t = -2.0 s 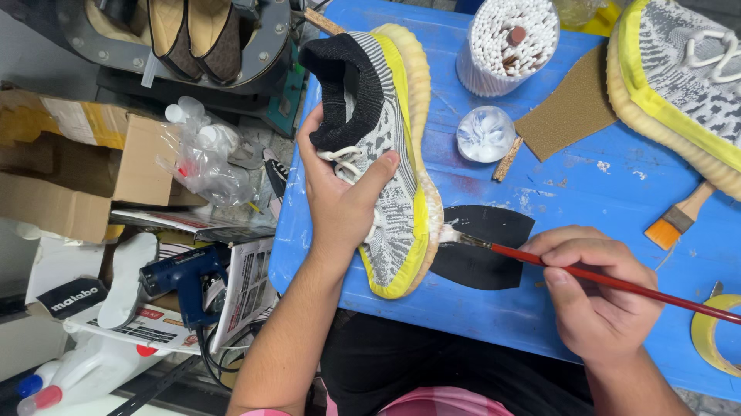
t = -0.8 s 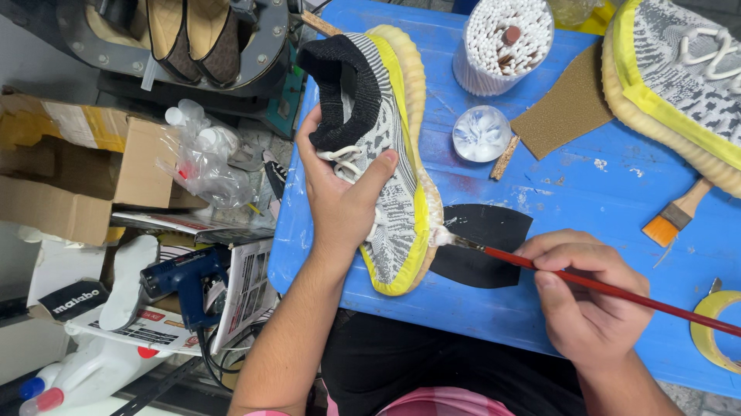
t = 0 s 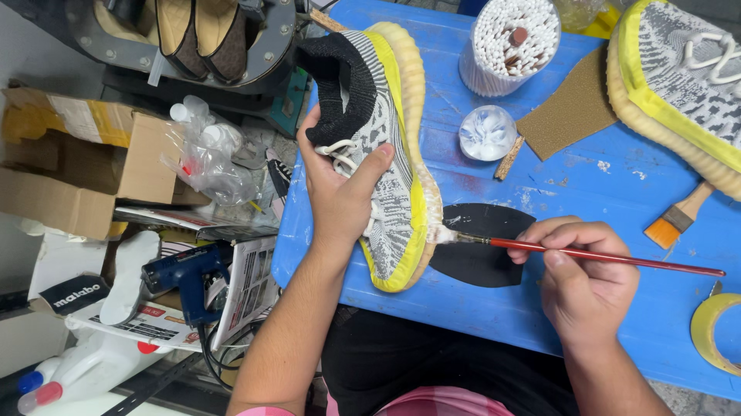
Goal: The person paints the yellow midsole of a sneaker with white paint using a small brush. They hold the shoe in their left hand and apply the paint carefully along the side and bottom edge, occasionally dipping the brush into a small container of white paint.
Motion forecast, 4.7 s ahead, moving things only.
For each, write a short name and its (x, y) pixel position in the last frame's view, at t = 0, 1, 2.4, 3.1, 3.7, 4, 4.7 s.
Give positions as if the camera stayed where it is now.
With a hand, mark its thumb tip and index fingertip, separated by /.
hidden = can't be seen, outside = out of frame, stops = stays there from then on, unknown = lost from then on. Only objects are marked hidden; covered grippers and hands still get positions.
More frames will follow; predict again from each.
thin red-handled paintbrush: (579, 253) (598, 288) (564, 290) (582, 300) (570, 304) (575, 300) (579, 278)
left hand: (387, 149)/(331, 105) (386, 146)/(326, 106) (384, 143)/(327, 106) (384, 142)/(325, 104) (383, 141)/(324, 105) (385, 141)/(326, 105) (381, 140)/(314, 106)
right hand: (550, 251)/(552, 248) (553, 274)/(559, 271) (529, 282)/(530, 276) (554, 294)/(557, 288) (535, 294)/(538, 289) (537, 289)/(543, 282) (563, 274)/(562, 271)

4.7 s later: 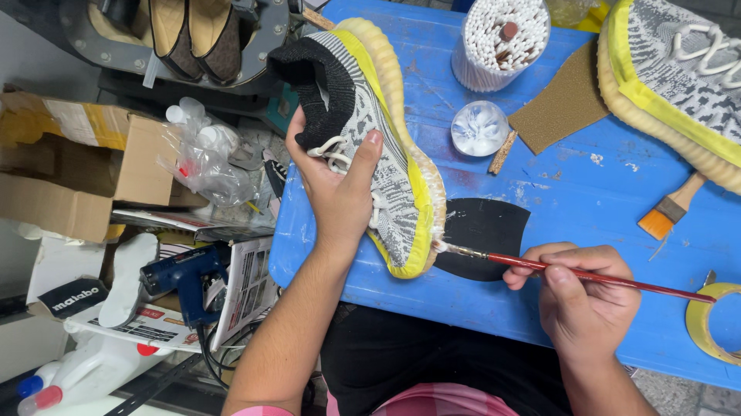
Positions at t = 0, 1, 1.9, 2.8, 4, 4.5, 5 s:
thin red-handled paintbrush: (574, 273) (591, 280) (588, 306) (589, 318) (596, 278) (577, 281) (580, 283)
right hand: (559, 269)/(557, 266) (561, 268)/(562, 268) (546, 279)/(553, 278) (545, 289)/(552, 287) (571, 269)/(567, 275) (563, 278)/(557, 274) (551, 281)/(553, 275)

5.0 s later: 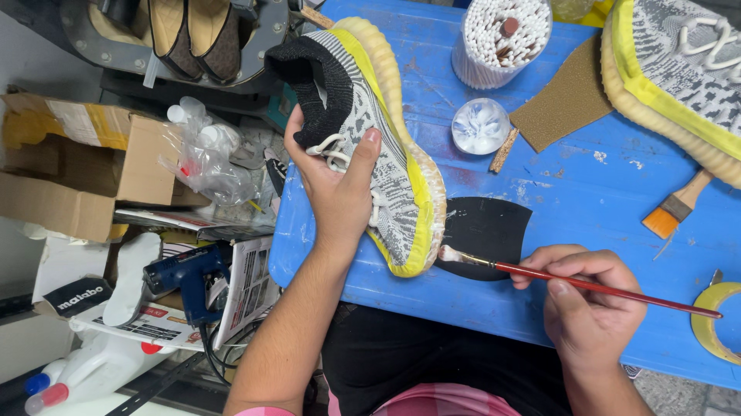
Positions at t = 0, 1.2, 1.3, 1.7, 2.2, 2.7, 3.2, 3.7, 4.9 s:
gray patterned sneaker with yellow tape: (376, 146) (406, 193) (405, 199) (368, 214) (346, 218) (350, 224) (355, 218) (359, 227) (363, 229)
thin red-handled paintbrush: (581, 283) (648, 232) (652, 230) (640, 186) (632, 155) (576, 158) (617, 183) (515, 283) (508, 297)
left hand: (373, 138)/(307, 107) (384, 197)/(395, 115) (387, 200)/(395, 115) (363, 206)/(354, 114) (339, 205)/(337, 123) (349, 212)/(367, 137) (350, 199)/(352, 163) (374, 222)/(361, 168) (375, 231)/(362, 166)
right hand: (551, 280)/(554, 275) (652, 234)/(633, 245) (657, 232)/(638, 245) (645, 179)/(641, 186) (581, 140)/(589, 151) (533, 149)/(543, 151) (614, 174)/(614, 177) (489, 276)/(478, 263) (473, 283)/(466, 274)

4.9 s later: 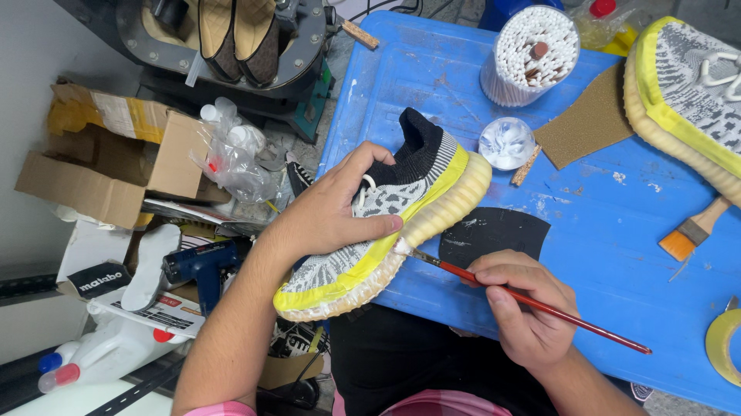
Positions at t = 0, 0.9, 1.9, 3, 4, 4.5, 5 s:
thin red-handled paintbrush: (524, 299) (591, 292) (621, 178) (568, 253) (592, 182) (633, 205) (547, 254)
left hand: (400, 227)/(391, 166) (404, 226)/(393, 164) (409, 194)/(407, 180) (404, 179)/(404, 170) (407, 171)/(389, 177) (408, 175)/(389, 179) (406, 176)/(381, 180)
right hand: (491, 284)/(484, 275) (551, 273)/(538, 264) (580, 164)/(574, 174) (524, 235)/(519, 227) (560, 162)/(566, 166) (600, 182)/(600, 182) (510, 238)/(509, 225)

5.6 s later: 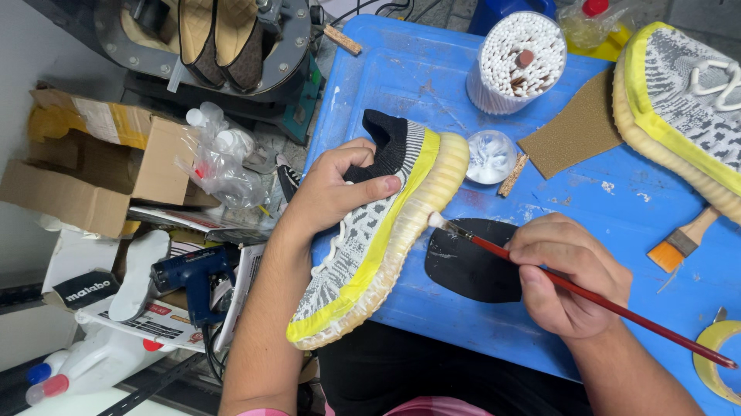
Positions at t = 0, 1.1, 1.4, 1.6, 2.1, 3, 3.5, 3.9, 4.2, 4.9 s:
thin red-handled paintbrush: (582, 292) (561, 273) (582, 267) (569, 262) (560, 233) (555, 267) (612, 252) (618, 207) (602, 197) (648, 205)
left hand: (395, 187)/(380, 189) (397, 188)/(376, 189) (395, 187)/(378, 186) (395, 186)/(378, 185) (396, 184)/(379, 183) (398, 184)/(374, 184) (397, 185)/(380, 183) (399, 200)/(353, 183) (398, 191)/(357, 188) (405, 188)/(379, 187)
right hand: (521, 256)/(521, 248) (518, 248)/(522, 239) (530, 243)/(541, 230) (525, 243)/(531, 232) (524, 226)/(527, 223) (515, 246)/(517, 246) (577, 234)/(584, 234) (571, 195)/(601, 190) (557, 190)/(586, 185) (592, 196)/(630, 193)

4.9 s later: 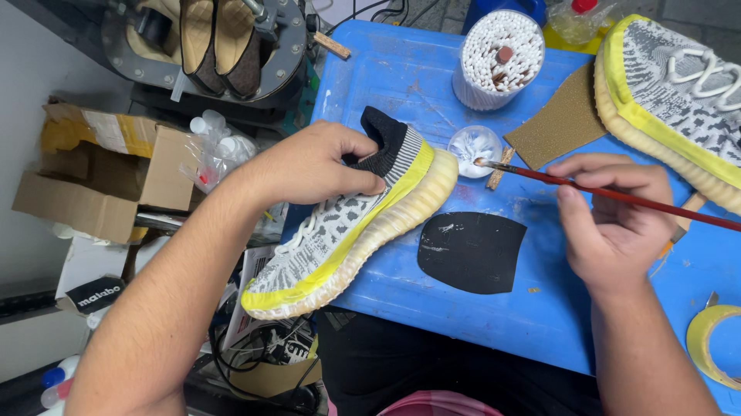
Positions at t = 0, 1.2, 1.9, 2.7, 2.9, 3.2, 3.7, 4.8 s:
gray patterned sneaker with yellow tape: (357, 222) (339, 217) (339, 215) (338, 215) (338, 213) (337, 219) (339, 213) (339, 212)
thin red-handled paintbrush: (614, 194) (473, 311) (481, 308) (556, 172) (576, 175) (584, 223) (480, 306) (506, 312)
left hand: (383, 187)/(360, 188) (377, 196)/(364, 175) (377, 194)/(362, 175) (380, 191)/(378, 163) (379, 184)/(378, 173) (382, 191)/(379, 180) (380, 184)/(381, 168) (378, 184)/(380, 165)
right hand: (563, 188)/(596, 183) (450, 300)/(452, 286) (455, 299)/(456, 283) (519, 175)/(540, 157) (533, 171)/(556, 162) (552, 213)/(568, 209) (453, 285)/(455, 275) (472, 285)/(474, 277)

